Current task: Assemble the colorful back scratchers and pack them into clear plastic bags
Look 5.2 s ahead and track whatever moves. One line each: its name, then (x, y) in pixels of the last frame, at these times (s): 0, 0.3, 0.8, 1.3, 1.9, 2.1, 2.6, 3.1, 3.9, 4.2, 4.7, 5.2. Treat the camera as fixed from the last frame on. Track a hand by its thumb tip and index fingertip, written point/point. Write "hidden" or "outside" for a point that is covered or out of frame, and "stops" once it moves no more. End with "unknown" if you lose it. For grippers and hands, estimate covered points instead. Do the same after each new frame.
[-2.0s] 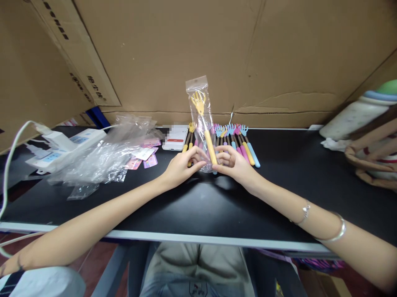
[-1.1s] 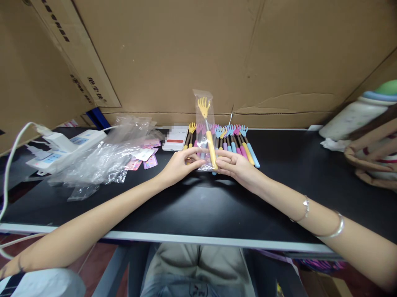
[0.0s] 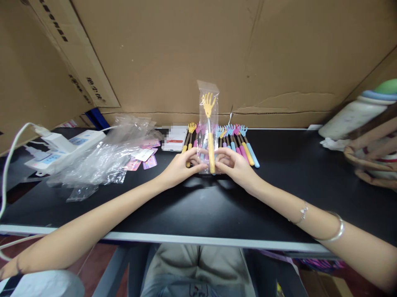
yellow back scratcher in clear bag: (210, 130) (202, 133) (204, 137) (205, 137) (207, 136) (208, 136) (212, 138) (211, 148) stops
left hand: (209, 167)/(209, 155) (211, 172)/(210, 155) (211, 173)/(209, 158) (211, 173)/(206, 163) (211, 174)/(209, 160) (211, 175)/(209, 161) (207, 166)/(203, 144) (206, 169)/(206, 161) (207, 171)/(209, 169) stops
right hand: (212, 164)/(212, 154) (211, 166)/(210, 156) (209, 173)/(212, 157) (209, 172)/(212, 156) (209, 171)/(212, 157) (209, 171)/(212, 157) (212, 166)/(216, 150) (213, 167)/(215, 160) (214, 167)/(214, 167) (215, 167)/(214, 167) (210, 168)/(212, 166) (210, 168)/(212, 164)

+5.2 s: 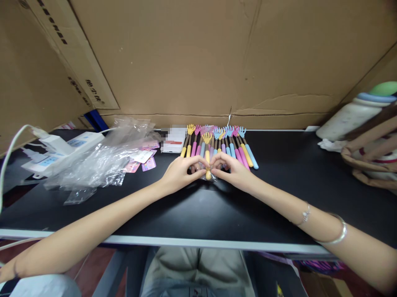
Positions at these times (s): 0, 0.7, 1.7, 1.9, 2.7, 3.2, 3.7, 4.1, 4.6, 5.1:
yellow back scratcher in clear bag: (208, 153) (207, 153) (252, 148) (273, 151) (270, 147) stops
left hand: (206, 171)/(207, 169) (208, 171)/(208, 169) (201, 169)/(205, 171) (201, 171)/(206, 172) (201, 170)/(206, 173) (201, 172)/(207, 178) (201, 175)/(200, 179) (197, 165)/(198, 169) (157, 144)/(151, 132) (167, 140)/(165, 130)
right hand: (209, 170)/(211, 166) (208, 169)/(213, 161) (280, 161)/(285, 152) (306, 166)/(311, 158) (285, 159)/(287, 151) (253, 157)/(249, 154) (205, 186)/(207, 189) (207, 186)/(205, 189) (210, 184)/(208, 188) (212, 181)/(208, 186)

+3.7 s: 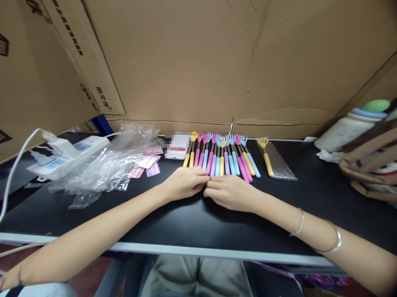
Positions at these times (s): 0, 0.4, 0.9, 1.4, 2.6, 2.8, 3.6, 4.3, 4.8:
clear plastic bag: hidden hidden (136, 144) (139, 151) (194, 166) (195, 165) (195, 168) stops
left hand: (204, 182)/(203, 186) (200, 173)/(201, 176) (161, 150)/(155, 138) (171, 146)/(170, 137) (207, 174)/(207, 158) (204, 169)/(205, 159) (205, 176)/(205, 160) stops
right hand: (209, 193)/(209, 196) (211, 193)/(208, 197) (214, 191)/(211, 195) (216, 189)/(211, 193) (225, 167)/(220, 165) (227, 165)/(224, 165) (226, 165)/(222, 171) (225, 166)/(220, 170) (226, 165)/(218, 165)

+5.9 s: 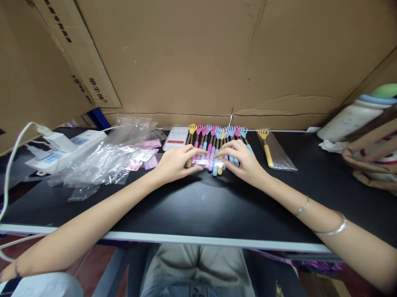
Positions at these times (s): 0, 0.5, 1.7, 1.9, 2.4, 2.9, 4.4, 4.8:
clear plastic bag: (194, 161) (194, 160) (191, 159) (191, 159) (190, 158) stops
blue back scratcher: (249, 147) (249, 147) (253, 148) (254, 148) (261, 142) (266, 137) (235, 149) (231, 158)
left hand: (204, 168)/(205, 153) (204, 167)/(205, 154) (204, 166)/(201, 153) (203, 166)/(201, 153) (202, 165)/(201, 152) (200, 165)/(201, 151) (198, 164)/(197, 148) (199, 165)/(198, 149)
right hand: (222, 158)/(214, 159) (223, 158)/(214, 159) (250, 151)/(250, 147) (254, 151)/(252, 147) (261, 145)/(260, 140) (266, 142)/(266, 134) (249, 156)/(242, 151) (247, 163)/(239, 158)

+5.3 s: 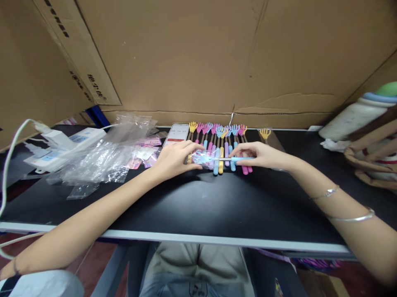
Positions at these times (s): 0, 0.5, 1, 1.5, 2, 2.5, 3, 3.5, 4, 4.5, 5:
clear plastic bag: (190, 157) (192, 162) (194, 154) (197, 149) (199, 154) (200, 150) (201, 156) (203, 157) (204, 156) (202, 162) (200, 164)
blue back scratcher: (224, 159) (215, 164) (215, 158) (218, 153) (216, 157) (216, 152) (210, 155) (210, 156) (207, 155) (200, 162) (197, 164)
left hand: (202, 167)/(202, 150) (207, 170)/(208, 155) (202, 163)/(203, 141) (192, 154)/(194, 139) (197, 161)/(199, 147) (193, 156)/(195, 142) (197, 161)/(200, 148) (196, 162)/(198, 152) (196, 162)/(197, 152) (196, 167)/(199, 157) (197, 168)/(201, 160)
right hand: (236, 165)/(229, 159) (222, 168)/(219, 160) (225, 163)/(221, 149) (230, 159)/(226, 145) (229, 162)/(224, 149) (234, 159)/(231, 152) (229, 159)/(227, 154) (231, 161)/(228, 154) (242, 151)/(229, 149) (235, 162)/(231, 157) (230, 166)/(223, 160)

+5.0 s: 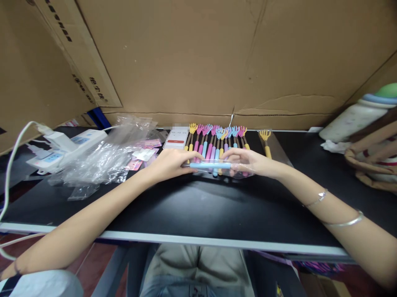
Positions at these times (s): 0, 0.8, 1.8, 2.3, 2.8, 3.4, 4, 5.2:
clear plastic bag: (200, 166) (202, 161) (205, 157) (210, 145) (216, 148) (212, 156) stops
blue back scratcher: (197, 166) (197, 161) (204, 158) (205, 147) (215, 142) (211, 152) stops
left hand: (196, 170)/(200, 161) (197, 165)/(199, 154) (200, 161)/(202, 155) (199, 151)/(199, 146) (214, 138)/(212, 136) (207, 152)/(210, 145) (213, 186)/(207, 177) (208, 176)/(207, 170)
right hand: (229, 168)/(222, 161) (222, 174)/(214, 156) (236, 142)/(229, 148) (242, 137)/(232, 136) (229, 169)/(223, 164) (218, 172)/(220, 171) (214, 180)/(220, 176) (216, 173)/(223, 167)

